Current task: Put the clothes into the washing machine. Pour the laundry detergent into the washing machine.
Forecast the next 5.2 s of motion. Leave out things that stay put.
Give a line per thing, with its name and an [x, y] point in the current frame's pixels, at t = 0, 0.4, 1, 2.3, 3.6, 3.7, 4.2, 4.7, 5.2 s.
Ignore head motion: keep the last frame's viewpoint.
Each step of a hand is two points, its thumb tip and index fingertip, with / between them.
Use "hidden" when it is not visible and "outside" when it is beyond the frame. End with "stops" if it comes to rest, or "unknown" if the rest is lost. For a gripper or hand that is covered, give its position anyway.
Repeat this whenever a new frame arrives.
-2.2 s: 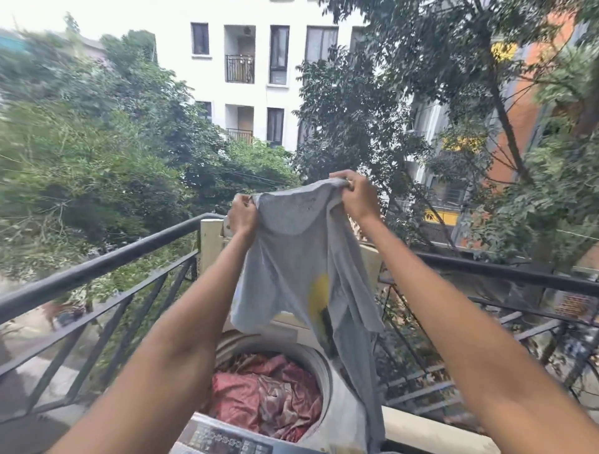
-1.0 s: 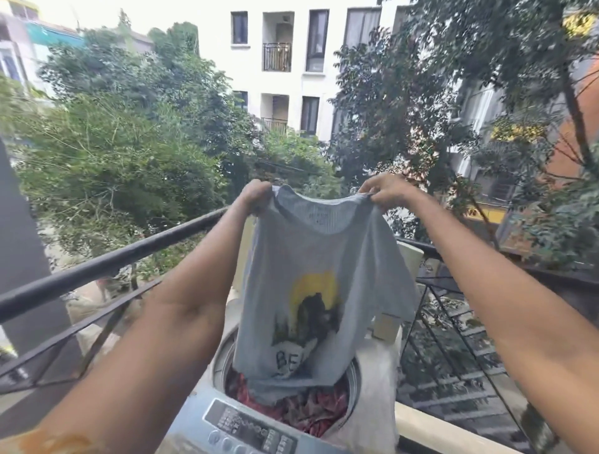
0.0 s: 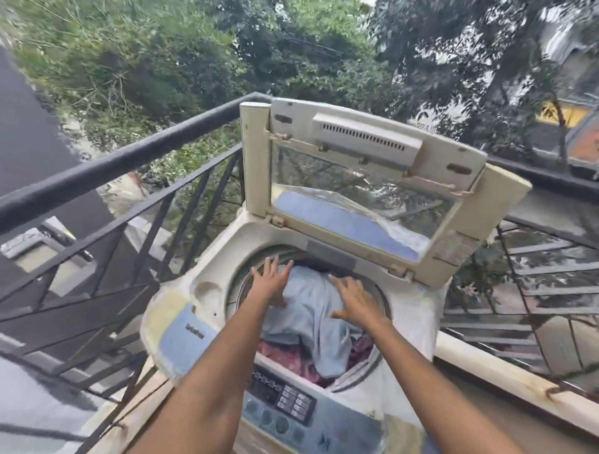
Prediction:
light blue printed T-shirt: [307, 316] [306, 329] [303, 331] [301, 325] stops
left hand: [286, 302]/[286, 258] [282, 332]/[290, 309] [287, 322]/[279, 283] [307, 242]/[308, 257] [306, 250]/[308, 249] [308, 254]/[309, 249] [305, 258]/[308, 250] [372, 282]/[381, 272] outside
right hand: [329, 314]/[332, 275] [326, 376]/[318, 324] [325, 358]/[323, 306] [354, 263]/[344, 271] [343, 269]/[349, 275] [341, 271]/[346, 275] [338, 276]/[342, 278] [386, 298]/[387, 292] outside

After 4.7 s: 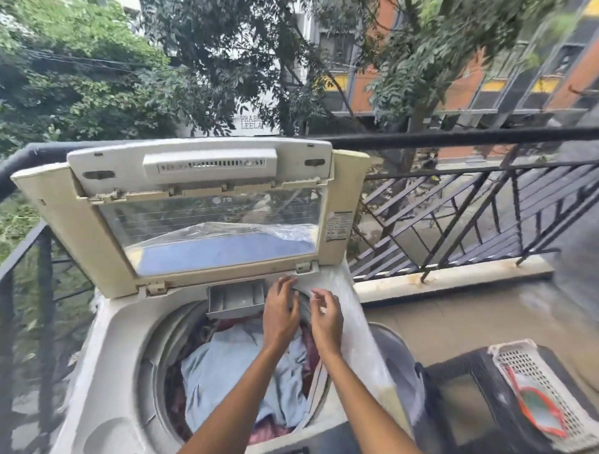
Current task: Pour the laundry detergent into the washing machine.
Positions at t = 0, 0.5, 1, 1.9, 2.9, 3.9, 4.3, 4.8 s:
orange and white detergent pouch: [538, 407] [538, 407] [553, 403] [570, 397] [578, 397] [580, 407] [579, 417] [581, 407]
mint green plastic scoop: hidden hidden hidden hidden [557, 402] [561, 410] [555, 424] [542, 400]
left hand: [294, 293]/[296, 279] [504, 370]/[501, 359] [545, 402]/[549, 403] [544, 378]/[540, 378] [557, 379]/[549, 381] [550, 386]/[540, 385] [544, 396]/[535, 394] [547, 388]/[542, 392]
right hand: [313, 299]/[310, 294] [523, 382]/[517, 370] [555, 419]/[554, 414] [545, 390]/[543, 399] [565, 416]/[552, 411] [561, 424]/[561, 422] [569, 438]/[560, 434] [550, 410]/[550, 417]

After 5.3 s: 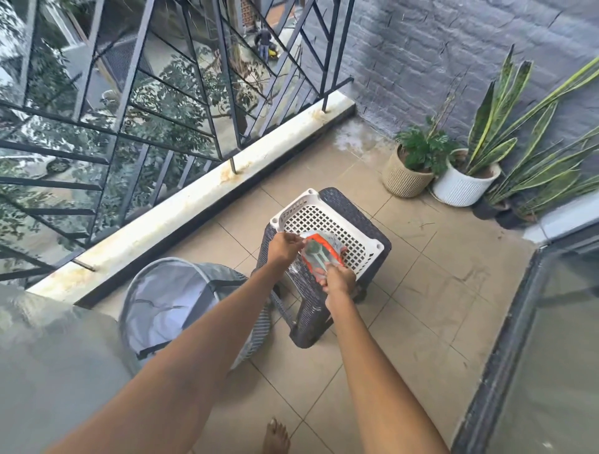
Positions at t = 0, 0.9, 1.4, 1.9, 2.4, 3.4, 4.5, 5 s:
mint green plastic scoop: [318, 256] [183, 251] outside hidden outside outside [219, 269] [326, 271]
left hand: [305, 241]/[304, 244] [147, 245]/[177, 221] outside unknown
right hand: [328, 265]/[322, 267] [227, 259]/[214, 253] outside unknown

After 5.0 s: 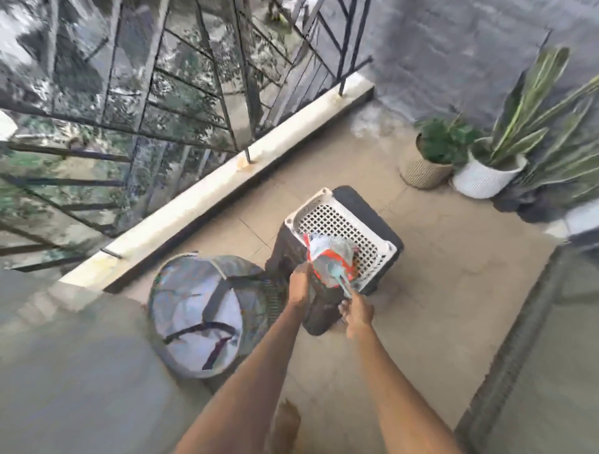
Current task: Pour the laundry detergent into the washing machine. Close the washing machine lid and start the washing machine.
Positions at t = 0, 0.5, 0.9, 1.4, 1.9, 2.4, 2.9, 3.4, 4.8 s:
orange and white detergent pouch: [330, 257] [332, 251] [330, 255] [323, 276] stops
left hand: [314, 266]/[320, 270] [311, 261]/[314, 261] [297, 261]/[300, 270] [51, 393]/[73, 376] outside outside outside outside unknown
right hand: [344, 289]/[346, 293] [334, 263]/[331, 264] [324, 270]/[320, 264] [66, 388]/[66, 388] outside outside outside outside unknown

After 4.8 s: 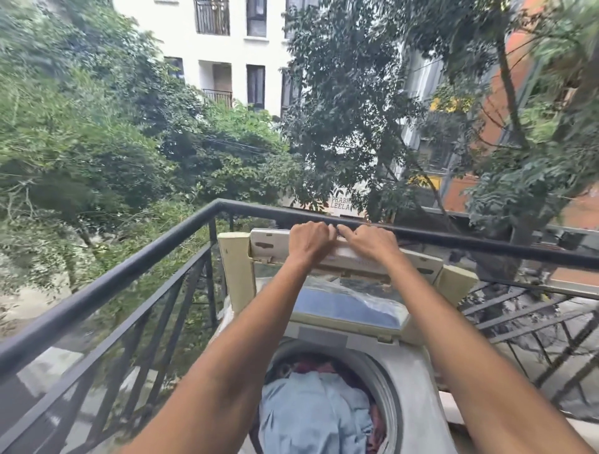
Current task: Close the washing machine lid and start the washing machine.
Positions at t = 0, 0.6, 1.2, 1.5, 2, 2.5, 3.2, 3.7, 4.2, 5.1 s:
washing machine lid with window: [344, 286] [324, 357] [318, 374] [320, 377] stops
left hand: [330, 223]/[320, 240] [317, 394]/[299, 395] [303, 444]/[294, 444] [299, 447]/[297, 447] outside outside outside outside outside outside
right hand: [339, 224]/[359, 249] [322, 398]/[345, 425] [322, 448]/outside [323, 449]/[330, 452] outside outside outside outside outside outside

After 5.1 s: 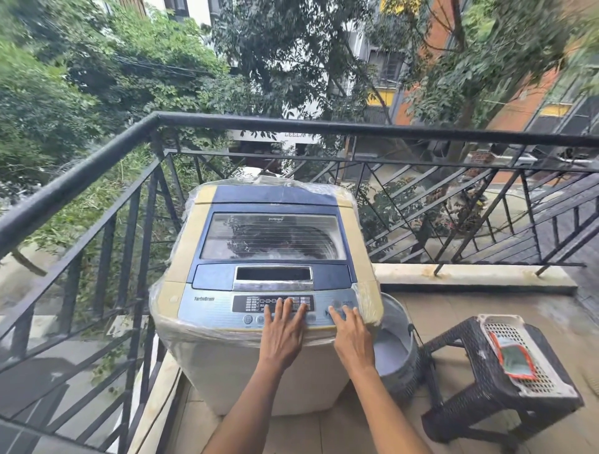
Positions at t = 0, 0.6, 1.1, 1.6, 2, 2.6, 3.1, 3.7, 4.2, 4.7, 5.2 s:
left hand: [301, 329]/[299, 318] [301, 326]/[299, 317] [303, 328]/[300, 315] [302, 327]/[300, 312] [294, 330]/[292, 315] [271, 338]/[273, 323] [271, 339]/[271, 322] [289, 340]/[289, 323] [291, 341]/[289, 323] stops
right hand: [347, 350]/[334, 322] [345, 352]/[332, 323] [351, 338]/[335, 316] [347, 347]/[335, 325] [340, 325]/[329, 306] [282, 339]/[276, 329] [281, 336]/[276, 324] [345, 321]/[341, 309] [351, 322]/[343, 317] [350, 326]/[342, 311] [350, 324]/[339, 309]

